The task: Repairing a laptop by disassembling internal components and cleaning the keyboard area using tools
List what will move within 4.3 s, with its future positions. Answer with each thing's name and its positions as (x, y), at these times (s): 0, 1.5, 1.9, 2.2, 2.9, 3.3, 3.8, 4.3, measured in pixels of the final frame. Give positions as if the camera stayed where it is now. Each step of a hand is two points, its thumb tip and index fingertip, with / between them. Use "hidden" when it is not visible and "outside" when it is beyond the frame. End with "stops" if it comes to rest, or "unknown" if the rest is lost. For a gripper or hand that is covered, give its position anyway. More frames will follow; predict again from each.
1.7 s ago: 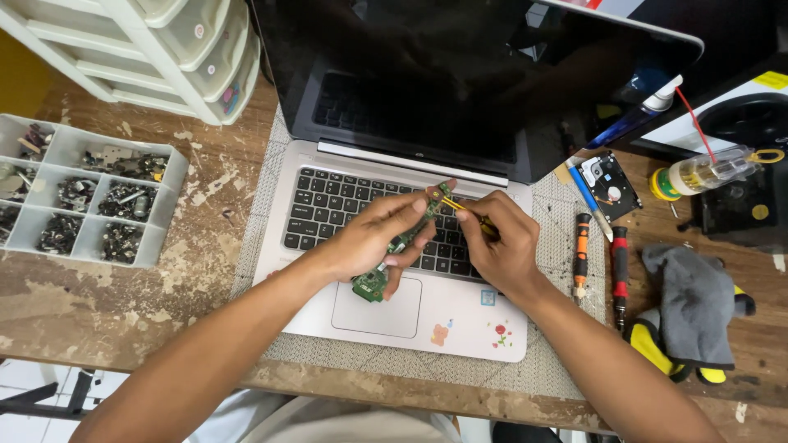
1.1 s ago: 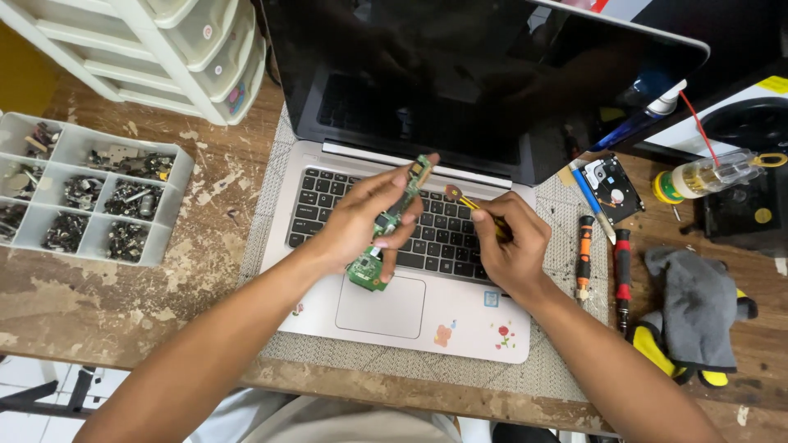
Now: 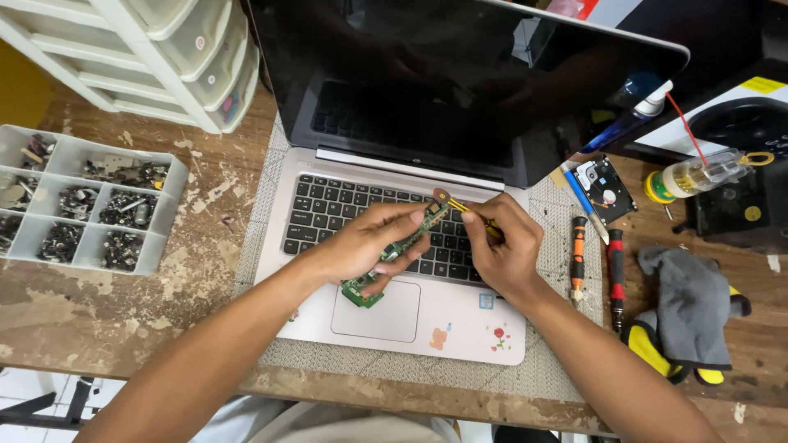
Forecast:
left hand: (416, 214)/(452, 207) (417, 201)/(448, 196) (414, 202)/(446, 206) (420, 215)/(452, 213) (399, 192)/(433, 181) (411, 203)/(441, 192) (403, 183)/(438, 188) (393, 175)/(437, 197)
right hand: (467, 210)/(465, 209) (463, 211)/(458, 213) (467, 210)/(462, 214) (462, 213)/(460, 215) (452, 217)/(455, 223) (460, 212)/(461, 216) (455, 216)/(455, 217) (452, 218)/(453, 222)

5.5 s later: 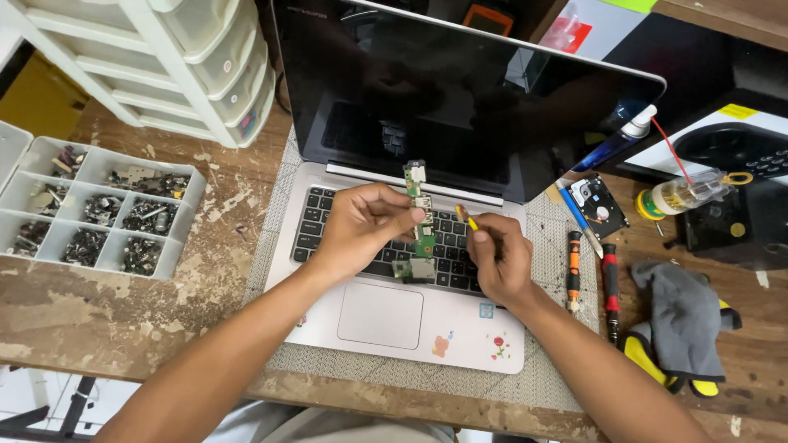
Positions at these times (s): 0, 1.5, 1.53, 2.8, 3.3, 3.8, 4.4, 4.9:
green circuit board: (420, 221) (417, 209) (416, 209) (391, 196) (401, 218) (409, 225) (413, 231) (400, 210)
small yellow brush: (478, 230) (463, 236) (464, 232) (464, 236) (464, 241) (454, 251) (443, 266) (428, 268)
left hand: (422, 215)/(417, 205) (412, 205)/(402, 190) (411, 204)/(402, 189) (379, 190)/(371, 176) (395, 207)/(393, 194) (406, 216)/(404, 201) (413, 226)/(413, 211) (392, 202)/(390, 190)
right hand: (482, 230)/(471, 226) (454, 231)/(449, 231) (456, 229)/(451, 229) (461, 227)/(454, 220) (458, 237)/(452, 236) (448, 253)/(446, 247) (436, 263)/(437, 265) (425, 267)/(422, 270)

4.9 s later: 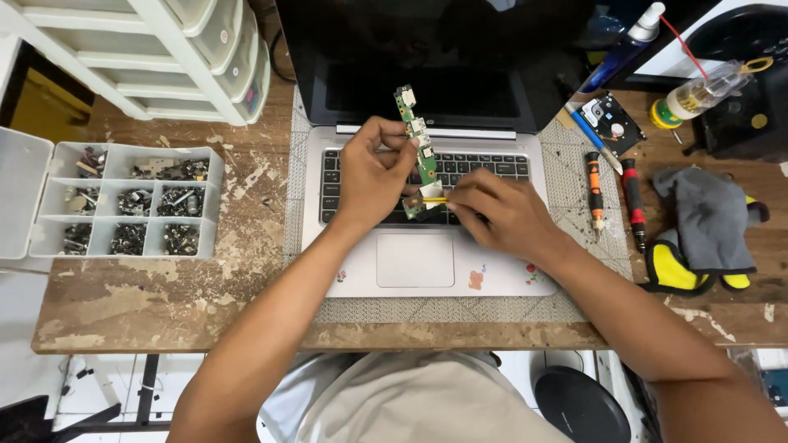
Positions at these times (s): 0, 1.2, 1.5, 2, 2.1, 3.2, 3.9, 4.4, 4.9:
green circuit board: (421, 150) (395, 128) (405, 130) (428, 147) (427, 145) outside outside hidden hidden
small yellow brush: (458, 202) (458, 195) (456, 195) (442, 215) (441, 211) (474, 203) (505, 211) (525, 216) (606, 202)
left hand: (413, 143)/(408, 132) (382, 125)/(369, 118) (399, 128)/(390, 121) (422, 143)/(419, 127) (422, 144)/(416, 127) outside outside outside (359, 235)/(369, 222)
right hand: (454, 202)/(452, 204) (455, 191)/(458, 196) (452, 192)/(457, 198) (448, 213)/(452, 215) (448, 210)/(453, 213) (485, 181)/(486, 172) unknown

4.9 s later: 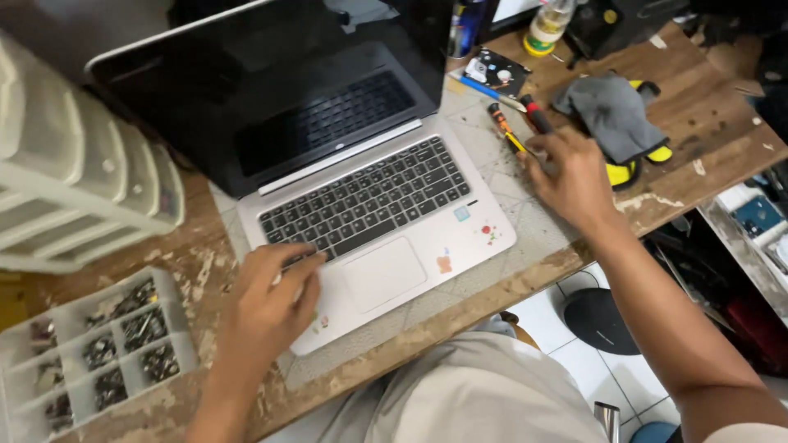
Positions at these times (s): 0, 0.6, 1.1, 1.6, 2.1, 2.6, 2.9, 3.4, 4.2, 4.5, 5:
small yellow brush: (527, 153) (554, 171) stops
gray and yellow cloth: (613, 121) (662, 114) (402, 232) (322, 285) (490, 186) (424, 134) (335, 158) (331, 270) (384, 142) (307, 163) (436, 137)
left hand: (313, 271)/(316, 257) (353, 215)/(359, 207) (311, 188)/(317, 182) (298, 187)/(303, 181) (322, 201)/(330, 196) (311, 198)/(319, 193) (282, 192)/(289, 185) (290, 198)/(298, 194) (235, 185)/(258, 171) (200, 193)/(234, 170) (259, 186)/(273, 187)
right hand: (528, 153)/(529, 138) (651, 140)/(658, 98) (387, 286)/(367, 255) (299, 340)/(288, 319) (452, 214)/(458, 194) (386, 161)/(389, 143) (297, 210)/(295, 192) (327, 319)/(318, 303) (341, 180)/(343, 157) (252, 234)/(245, 209) (393, 172)/(397, 148)

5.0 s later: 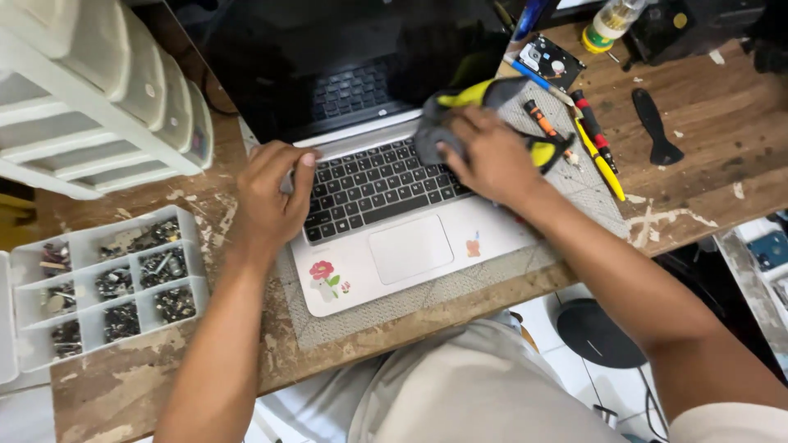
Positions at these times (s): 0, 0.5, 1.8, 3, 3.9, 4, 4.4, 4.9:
gray and yellow cloth: (480, 121) (470, 225) (448, 132) (707, 78) (687, 80) stops
left hand: (310, 153)/(322, 156) (327, 154)/(332, 160) (312, 148)/(326, 144) (374, 175)/(376, 171) (470, 172)/(471, 153) (486, 173)/(486, 148) (500, 165)/(500, 139) (495, 144)/(499, 130)
right hand: (435, 153)/(439, 130) (441, 265)/(432, 239) (403, 175)/(399, 156) (600, 106)/(612, 80) (523, 115)/(517, 112) (522, 112)/(518, 109) (573, 116)/(581, 120) (577, 131)/(584, 130)

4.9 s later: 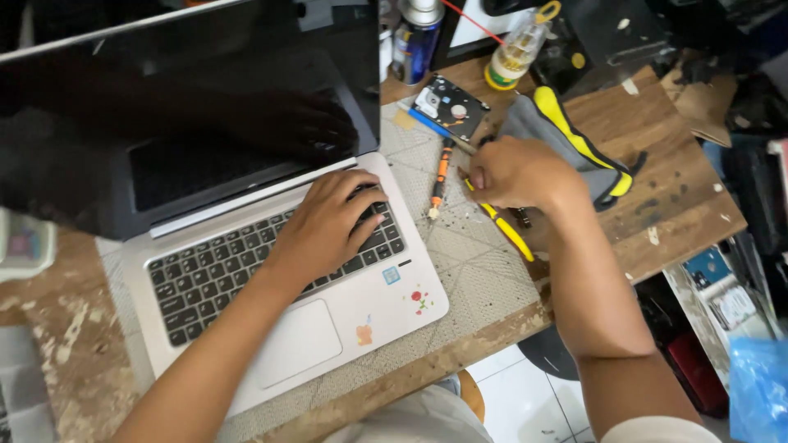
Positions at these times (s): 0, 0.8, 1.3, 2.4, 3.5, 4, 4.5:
blue-handled craft knife: (437, 128) (437, 128) (427, 122) (455, 96) (394, 204) (389, 217) (398, 203)
left hand: (377, 219)/(382, 202) (276, 329)/(268, 270) (362, 311)/(344, 246) (292, 299)/(256, 236) (369, 266)/(357, 224) (373, 263)/(367, 244) (360, 261)/(364, 260)
right hand: (470, 195)/(481, 191) (394, 227)/(384, 217) (442, 152)/(433, 143) (479, 140)/(472, 130) (384, 241)/(372, 235) (376, 253)/(370, 245) (385, 237)/(380, 228)

